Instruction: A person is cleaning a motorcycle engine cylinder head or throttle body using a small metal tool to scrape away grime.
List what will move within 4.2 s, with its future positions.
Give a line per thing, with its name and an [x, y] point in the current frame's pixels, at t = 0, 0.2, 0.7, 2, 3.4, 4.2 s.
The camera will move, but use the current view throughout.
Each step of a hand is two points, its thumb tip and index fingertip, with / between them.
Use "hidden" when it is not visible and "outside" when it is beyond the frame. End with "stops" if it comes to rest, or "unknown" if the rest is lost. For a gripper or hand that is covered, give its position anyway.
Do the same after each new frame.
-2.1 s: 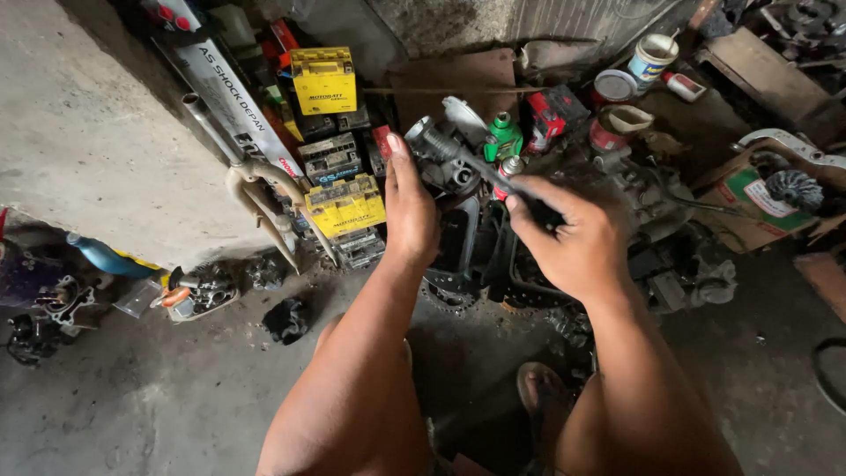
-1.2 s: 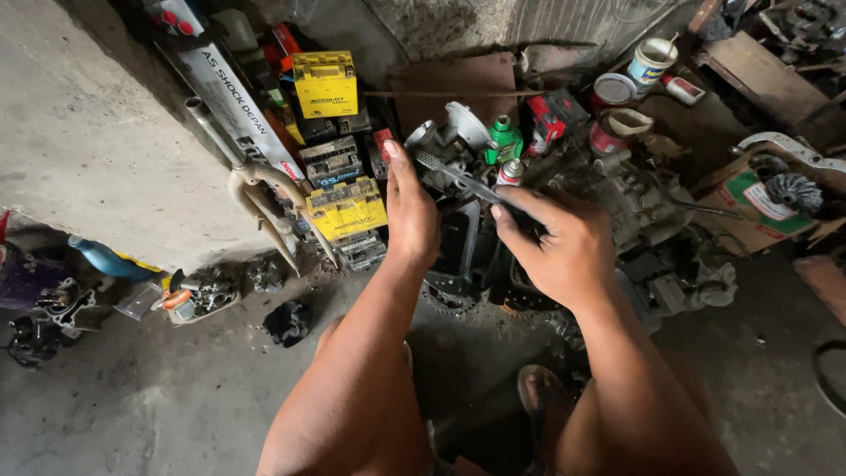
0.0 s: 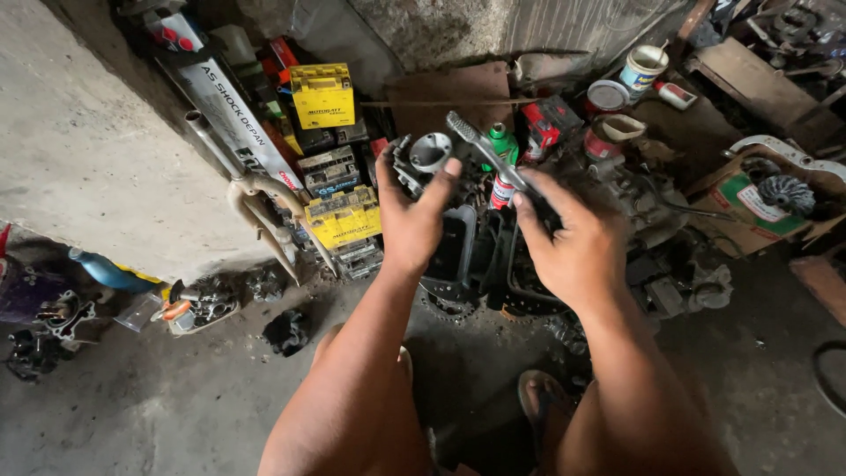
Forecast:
silver metal carburetor: [434, 163] [437, 161] [432, 161] [417, 153] [431, 168] [428, 166]
gray toothbrush: [502, 167] [501, 170] [502, 166] [501, 174] [492, 182] [487, 182]
left hand: [458, 164]/[405, 140] [475, 171]/[401, 135] [473, 171]/[391, 134] [428, 148]/[376, 142] [390, 139]/[415, 160] [397, 136]/[377, 162]
right hand: [523, 194]/[518, 179] [522, 199]/[516, 187] [526, 192]/[518, 179] [528, 204]/[517, 186] [521, 207]/[516, 191] [516, 211]/[510, 191]

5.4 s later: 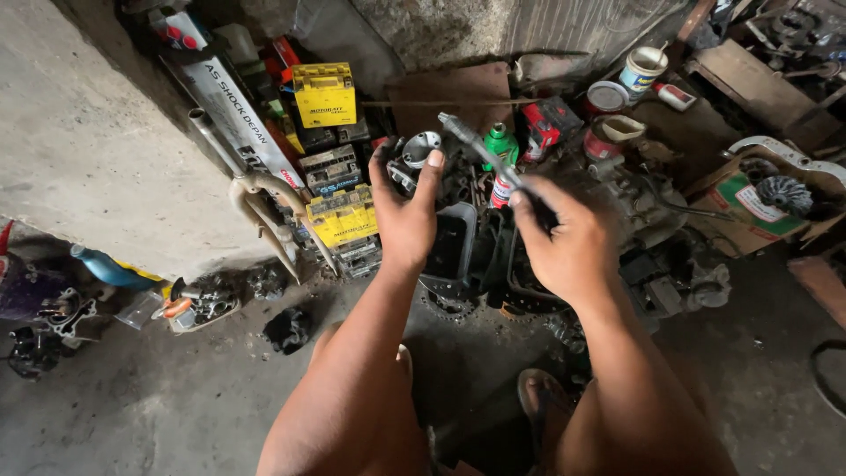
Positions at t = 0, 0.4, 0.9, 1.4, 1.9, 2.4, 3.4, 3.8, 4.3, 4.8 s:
silver metal carburetor: [426, 163] [427, 157] [425, 158] [417, 151] [413, 150] [416, 154] [430, 159] [421, 153] [431, 155] [432, 158]
gray toothbrush: [497, 164] [498, 169] [486, 182] [489, 177] [489, 183] [500, 174] [512, 165] [494, 172] stops
left hand: [435, 152]/[393, 140] [421, 146]/[385, 140] [402, 142]/[420, 153] [388, 147]/[400, 146] [363, 136]/[417, 145] [401, 144]/[373, 166] [445, 155]/[398, 141] [423, 146]/[393, 141] [391, 143]/[436, 153] [404, 139]/[417, 145]
right hand: [522, 198]/[519, 181] [525, 203]/[522, 188] [509, 209]/[511, 188] [516, 199]/[515, 184] [517, 200]/[520, 185] [523, 194]/[525, 184] [530, 193]/[531, 183] [511, 201]/[519, 185] stops

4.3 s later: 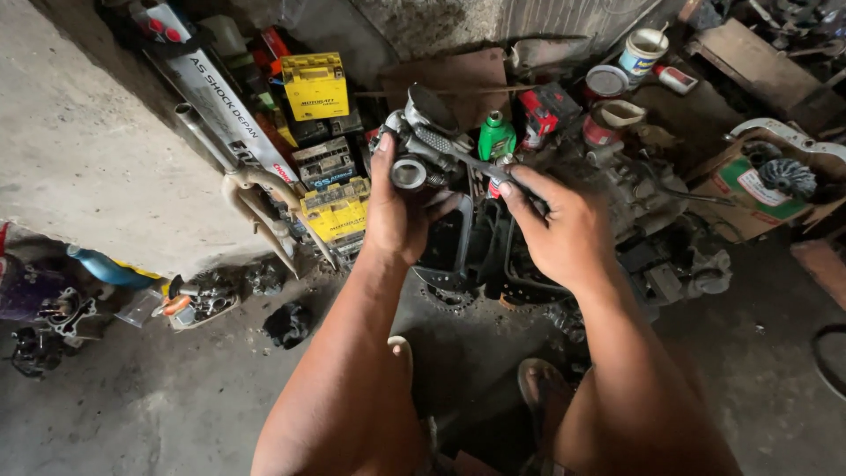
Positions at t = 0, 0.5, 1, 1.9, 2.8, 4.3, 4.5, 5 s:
gray toothbrush: [481, 167] [480, 164] [481, 172] hidden [536, 166] [487, 153] [486, 154] [493, 150]
left hand: [378, 134]/[426, 144] [392, 130]/[407, 136] [381, 127]/[408, 139] [355, 125]/[405, 135] [364, 126]/[398, 137] [373, 131]/[404, 144] [347, 126]/[392, 135] [392, 128]/[392, 155]
right hand: [506, 193]/[510, 176] [502, 192]/[509, 178] [504, 199]/[507, 185] [515, 215]/[516, 198] [528, 161]/[541, 174] [510, 168]/[518, 181] [508, 165]/[518, 182] [515, 161]/[527, 183]

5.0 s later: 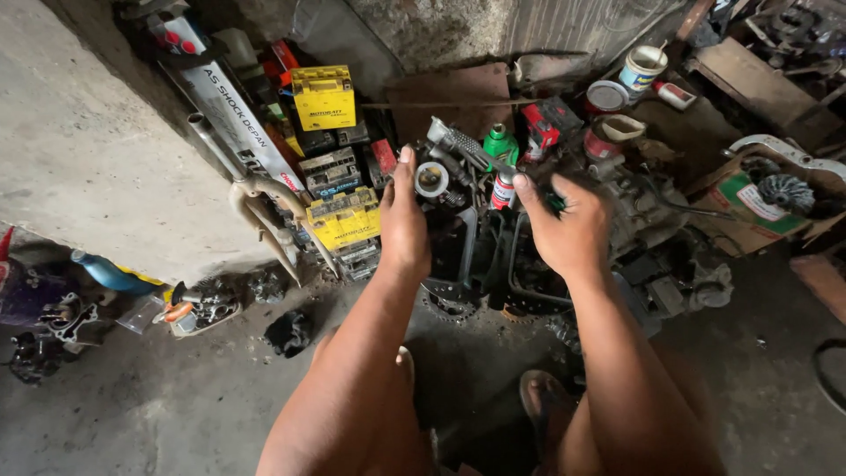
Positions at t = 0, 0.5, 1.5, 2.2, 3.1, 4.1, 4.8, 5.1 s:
silver metal carburetor: [443, 167] [426, 164] [433, 164] [423, 162] [413, 162] [431, 165] [438, 170] [440, 171]
left hand: [403, 143]/[400, 168] [381, 140]/[413, 154] [390, 146]/[406, 158] [371, 144]/[402, 152] [356, 145]/[378, 142] [388, 145]/[381, 176] [407, 145]/[394, 177] [409, 148]/[404, 174]
right hand: [521, 176]/[532, 198] [512, 187]/[524, 203] [512, 182]/[524, 199] [522, 183]/[539, 201] [522, 186]/[553, 215] [527, 184]/[540, 196] stops

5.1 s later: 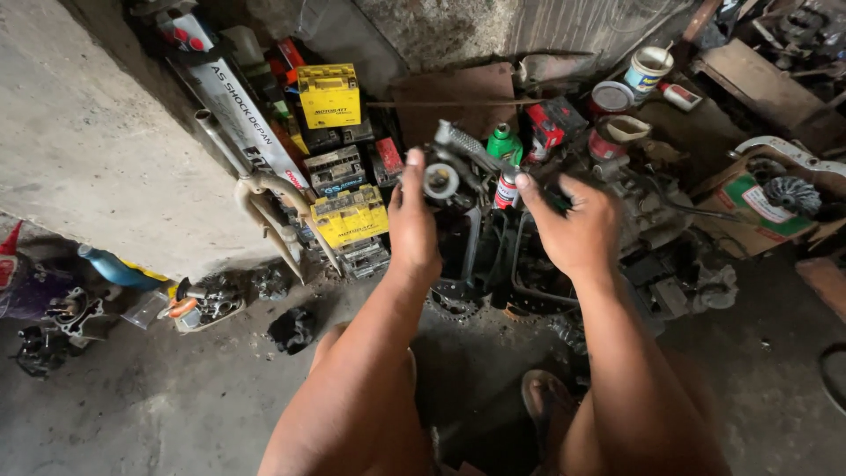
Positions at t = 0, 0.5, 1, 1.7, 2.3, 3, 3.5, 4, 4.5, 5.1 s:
silver metal carburetor: [444, 168] [450, 169] [415, 166] [429, 166] [436, 169] [426, 162] [441, 159] [442, 161] [450, 164] [448, 157]
gray toothbrush: [502, 167] [506, 167] [492, 185] [494, 180] [492, 178] [512, 169] [520, 173] [509, 167] [514, 166] [511, 172]
left hand: [413, 145]/[408, 171] [424, 144]/[404, 173] [344, 147]/[425, 152] [370, 145]/[443, 154] [376, 159]/[458, 174] [367, 144]/[441, 152] [391, 142]/[432, 155] [398, 146]/[424, 157] [415, 150]/[409, 165] [434, 154]/[392, 170]
right hand: [530, 179]/[543, 193] [530, 177]/[544, 194] [509, 192]/[526, 206] [513, 192]/[542, 185] [508, 191]/[526, 201] [537, 183]/[568, 183] [536, 182]/[547, 192] [533, 183]/[549, 203] [532, 174]/[545, 191] [533, 176]/[559, 211]

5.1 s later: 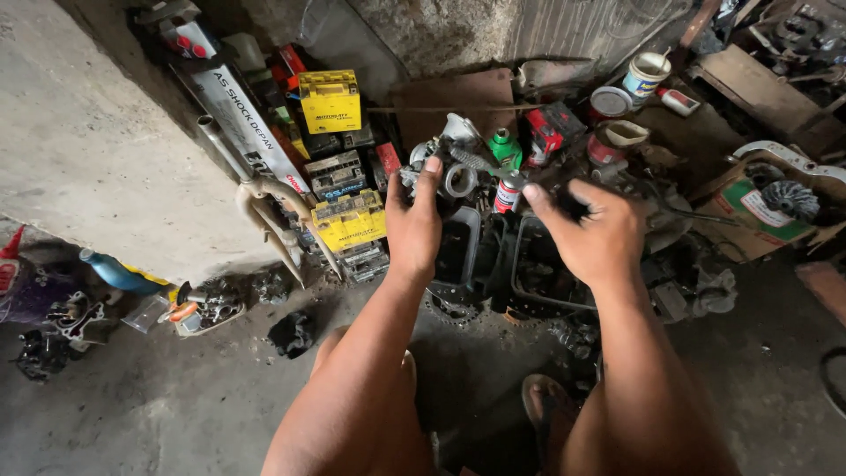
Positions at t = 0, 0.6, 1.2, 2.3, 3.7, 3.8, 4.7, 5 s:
silver metal carburetor: [447, 163] [444, 163] [444, 165] [444, 162] [437, 158] [432, 157] [442, 162] [417, 160]
left hand: [433, 160]/[391, 175] [410, 162]/[391, 181] [415, 163]/[390, 179] [451, 164]/[414, 154] [391, 155]/[409, 162] [389, 149]/[408, 156] [396, 145]/[422, 154] [362, 146]/[410, 151]

